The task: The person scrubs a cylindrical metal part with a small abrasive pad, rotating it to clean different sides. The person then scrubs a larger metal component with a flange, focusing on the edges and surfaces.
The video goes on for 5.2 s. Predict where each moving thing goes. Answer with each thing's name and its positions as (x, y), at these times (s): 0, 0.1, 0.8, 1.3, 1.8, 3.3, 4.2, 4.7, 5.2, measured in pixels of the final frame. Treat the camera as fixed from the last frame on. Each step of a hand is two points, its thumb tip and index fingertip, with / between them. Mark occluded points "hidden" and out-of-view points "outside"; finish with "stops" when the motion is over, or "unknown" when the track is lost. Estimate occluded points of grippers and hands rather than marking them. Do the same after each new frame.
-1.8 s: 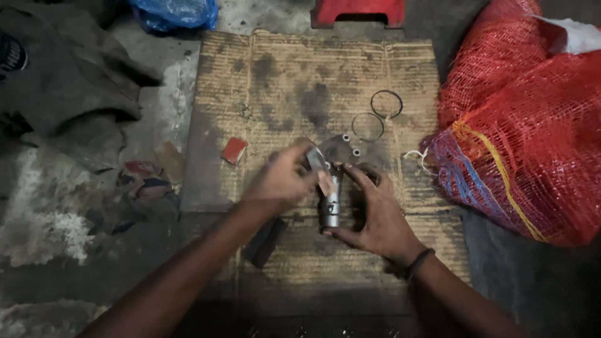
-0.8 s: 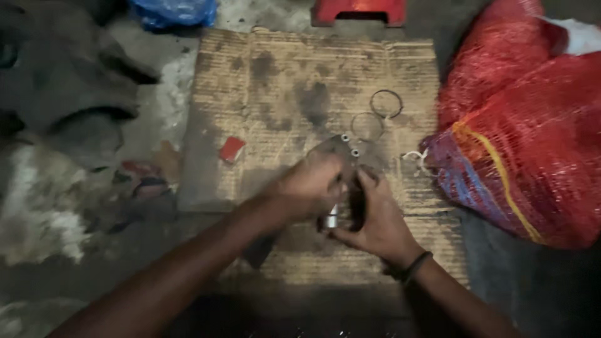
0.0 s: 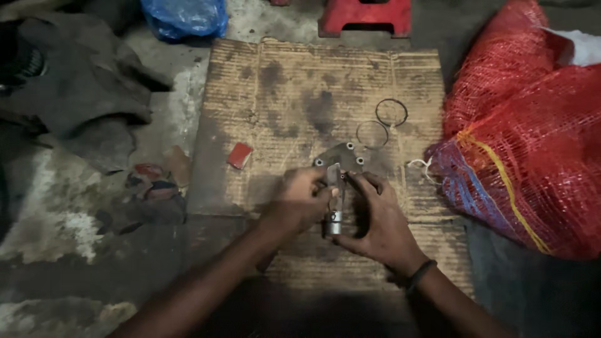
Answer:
folded grey abrasive strip: (333, 184) (325, 179) (314, 181) (329, 187) (314, 189) (308, 208) (306, 188) (309, 193) (296, 198)
left hand: (335, 189)/(329, 178) (325, 185)/(322, 185) (315, 185)/(309, 182) (327, 191)/(328, 182) (324, 197)/(321, 193) (311, 212)/(311, 208) (310, 192)/(314, 186) (316, 199)/(323, 190) (302, 199)/(300, 189)

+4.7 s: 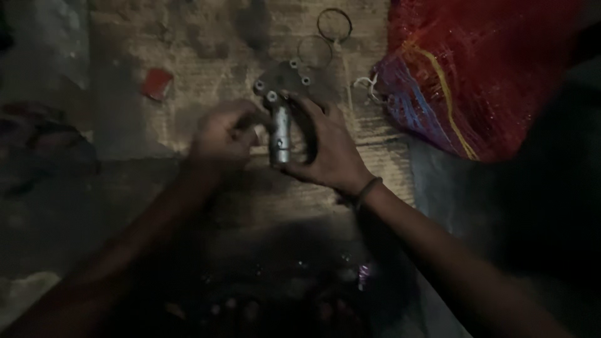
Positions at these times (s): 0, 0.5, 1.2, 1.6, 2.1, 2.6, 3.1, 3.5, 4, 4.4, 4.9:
folded grey abrasive strip: (252, 122) (237, 130) (245, 123) (259, 121) (287, 118) (280, 123) (271, 110) (271, 113) (294, 126) (282, 123) (285, 122)
left hand: (260, 128)/(267, 117) (244, 131)/(241, 119) (260, 130)/(254, 132) (268, 130)/(265, 132) (286, 131)/(290, 118) (286, 135)/(288, 124) (279, 123)/(277, 112) (277, 125)/(275, 115) (289, 142)/(289, 132) (282, 137)/(284, 123) (279, 133)/(285, 119)

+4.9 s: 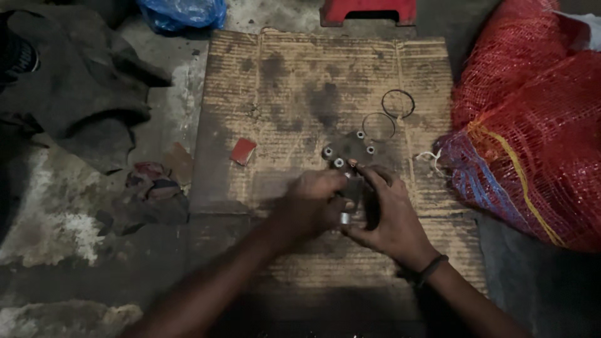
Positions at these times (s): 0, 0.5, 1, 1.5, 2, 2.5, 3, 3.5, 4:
folded grey abrasive strip: (351, 194) (329, 181) (309, 168) (319, 209) (323, 219) (318, 213) (315, 201) (310, 200) (324, 189)
left hand: (345, 204)/(351, 191) (340, 201)/(347, 189) (317, 174)/(316, 173) (328, 212)/(328, 202) (327, 219)/(334, 209) (327, 212)/(324, 211) (326, 208)/(323, 210) (325, 206)/(321, 208) (335, 197)/(332, 187)

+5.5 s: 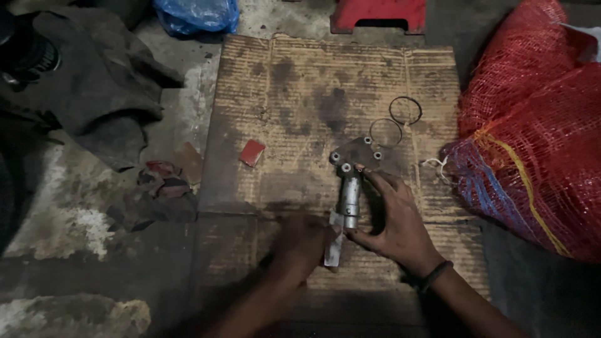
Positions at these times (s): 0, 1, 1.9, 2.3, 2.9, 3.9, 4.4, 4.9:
folded grey abrasive strip: (334, 239) (351, 247) (341, 235) (345, 242) (353, 246) (333, 238) (344, 239) (348, 240)
left hand: (337, 230)/(334, 242) (352, 239)/(356, 247) (341, 228)/(340, 232) (349, 232)/(346, 244) (355, 238)/(355, 243) (339, 221)/(337, 234) (345, 222)/(350, 233) (347, 221)/(354, 228)

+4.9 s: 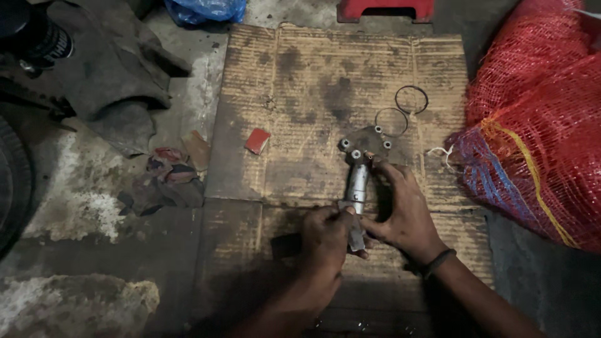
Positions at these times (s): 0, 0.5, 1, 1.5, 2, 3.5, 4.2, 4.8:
folded grey abrasive strip: (352, 226) (343, 232) (358, 225) (346, 203) (352, 208) (296, 179) (277, 187) (289, 203)
metal pipe with flange: (359, 174) (356, 171) (361, 170) (362, 170) (362, 170) (365, 169) (332, 167) (319, 173)
left hand: (351, 207)/(358, 215) (349, 214)/(350, 226) (366, 210)/(361, 227) (352, 207)/(347, 219) (354, 211)/(348, 221) (302, 186)/(301, 178) (282, 189)/(279, 191) (295, 205)/(295, 203)
right hand: (357, 219)/(378, 161) (352, 217)/(377, 161) (360, 217)/(382, 157) (359, 217)/(381, 160) (361, 217)/(382, 159) (358, 214)/(382, 154) (312, 211)/(335, 138) (306, 223)/(317, 154)

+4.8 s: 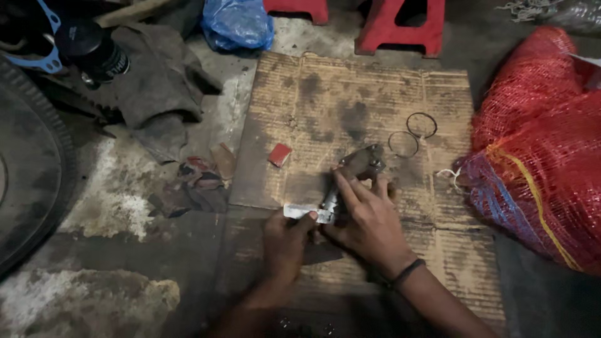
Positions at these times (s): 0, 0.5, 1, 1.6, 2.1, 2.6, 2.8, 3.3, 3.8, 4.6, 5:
folded grey abrasive strip: (308, 213) (313, 214) (292, 205) (297, 174) (351, 181) (373, 191) (350, 179) (370, 196) (363, 196) (367, 198) (401, 193)
metal pipe with flange: (338, 186) (340, 188) (353, 191) (387, 200) (389, 238) (401, 257) (409, 261) (413, 265) (408, 259) (406, 244) (460, 237)
left hand: (313, 215)/(313, 214) (317, 215)/(318, 217) (299, 207)/(298, 208) (300, 179)/(300, 177) (357, 182)/(360, 181) (372, 191)/(378, 190) (356, 178)/(362, 181) (376, 192)/(381, 200) (369, 197)/(376, 202) (373, 196)/(377, 199) (407, 197)/(415, 203)
right hand: (324, 231)/(338, 169) (327, 227)/(340, 169) (359, 231)/(362, 174) (385, 214)/(386, 184) (398, 222)/(375, 212) (416, 222)/(382, 218) (430, 232)/(383, 226) (446, 243)/(395, 233) (441, 241)/(400, 230) (429, 233)/(390, 220) (480, 220)/(446, 210)

